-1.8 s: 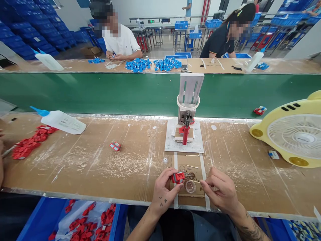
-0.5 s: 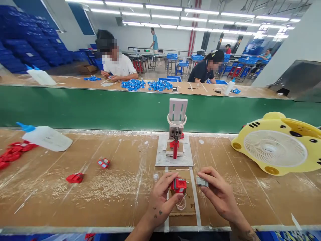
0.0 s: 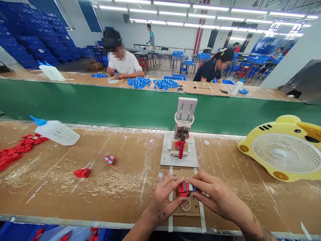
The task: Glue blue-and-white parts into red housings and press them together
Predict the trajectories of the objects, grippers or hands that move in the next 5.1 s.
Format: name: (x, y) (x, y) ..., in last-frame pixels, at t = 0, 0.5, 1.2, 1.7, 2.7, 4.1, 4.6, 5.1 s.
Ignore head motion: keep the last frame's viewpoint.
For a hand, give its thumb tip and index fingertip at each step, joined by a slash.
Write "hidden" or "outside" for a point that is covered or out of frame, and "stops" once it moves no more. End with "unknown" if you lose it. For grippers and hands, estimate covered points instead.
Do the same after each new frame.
red plastic housing: (184, 189) (185, 179) (166, 148) (178, 146) (177, 144) hidden hidden hidden
red press lever: (181, 150) (181, 150) (181, 154) (188, 150) (182, 149) hidden hidden hidden
left hand: (186, 200)/(186, 178) (183, 189)/(182, 165) (166, 151)/(165, 146) (179, 150)/(180, 145) (177, 149)/(181, 144) unknown
right hand: (191, 192)/(182, 184) (186, 167)/(186, 174) (174, 159)/(181, 161) (185, 144)/(191, 158) (175, 154)/(177, 154) outside outside outside

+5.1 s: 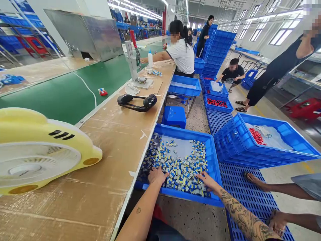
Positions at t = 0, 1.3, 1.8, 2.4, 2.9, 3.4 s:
handful of blue-and-white parts: (181, 179) (173, 179) (167, 167) (122, 196) outside outside
left hand: (168, 173)/(160, 168) (171, 169)/(169, 167) (166, 160)/(164, 159) (130, 179)/(130, 168) outside outside
right hand: (196, 175)/(196, 173) (176, 165)/(169, 171) unknown

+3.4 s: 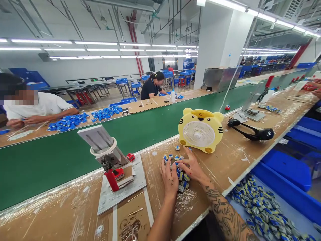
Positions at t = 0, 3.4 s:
left hand: (172, 164)/(172, 158) (266, 189)/(268, 183)

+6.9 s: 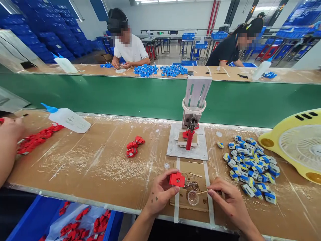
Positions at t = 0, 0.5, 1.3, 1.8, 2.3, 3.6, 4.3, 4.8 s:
wooden glue stick: (202, 193) (206, 188) (195, 183) (198, 183) (194, 194) (200, 187) (194, 180) (195, 192)
red plastic housing: (177, 180) (178, 177) (188, 182) (186, 184) (178, 179) (181, 181) (186, 185) (177, 181)
left hand: (180, 187)/(178, 173) (181, 183)/(181, 171) (191, 187)/(193, 173) (188, 187)/(192, 173) (177, 182)/(181, 171) (182, 185)/(183, 173) (191, 190)/(190, 178) (180, 183)/(180, 175)
right hand: (208, 189)/(207, 195) (217, 182)/(213, 187) (204, 178)/(200, 184) (205, 177)/(208, 189) (198, 188)/(200, 199) (207, 178)/(210, 190) (203, 177)/(202, 185) (197, 187)/(202, 198)

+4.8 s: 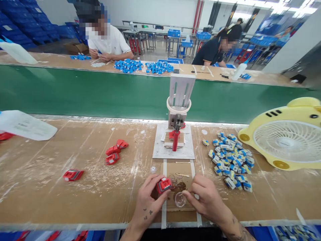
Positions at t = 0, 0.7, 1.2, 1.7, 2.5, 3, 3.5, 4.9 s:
red press lever: (176, 141) (176, 141) (176, 141) (176, 141) (176, 141) (181, 129) (179, 150) (173, 138)
red plastic housing: (164, 185) (165, 193) (179, 197) (182, 194) (159, 161) (160, 140) (171, 138) hidden
blue-and-white part: hidden (204, 157) (200, 195) (194, 191) hidden hidden hidden hidden
left hand: (168, 187)/(167, 178) (170, 196)/(170, 179) (182, 203)/(180, 180) (188, 200)/(185, 180) (162, 165)/(162, 147) (164, 143)/(164, 136) (175, 141)/(176, 134) unknown
right hand: (184, 190)/(190, 200) (198, 159)/(194, 152) (198, 203)/(193, 186) (189, 196)/(182, 189) (178, 151)/(175, 153) (182, 117)/(187, 141) (176, 145)/(187, 156) (167, 146)/(174, 144)

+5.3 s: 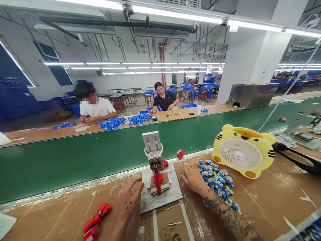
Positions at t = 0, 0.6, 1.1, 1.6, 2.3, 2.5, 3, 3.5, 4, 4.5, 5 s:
wooden glue stick: hidden (175, 227) outside outside (180, 231) (180, 229) (170, 228) (168, 230) (172, 230) outside outside
red plastic housing: (92, 234) (107, 225) (121, 218) (147, 240) (152, 236) (151, 232) (159, 238) (163, 235) (161, 237) (155, 239) (158, 239)
left hand: (139, 184)/(140, 181) (109, 216)/(111, 206) (126, 219)/(123, 212) outside/(148, 230) outside/(154, 228) (151, 238)/(149, 227) outside/(157, 229) outside/(159, 232) outside/(160, 228) outside/(155, 230) outside/(157, 232)
right hand: (183, 176)/(181, 173) (181, 233)/(178, 230) outside (186, 233)/outside (186, 218)/(188, 230) (185, 216)/(187, 227) (178, 215)/(179, 229) (173, 217)/(177, 233) (177, 218)/(185, 233) outside (181, 234)/outside

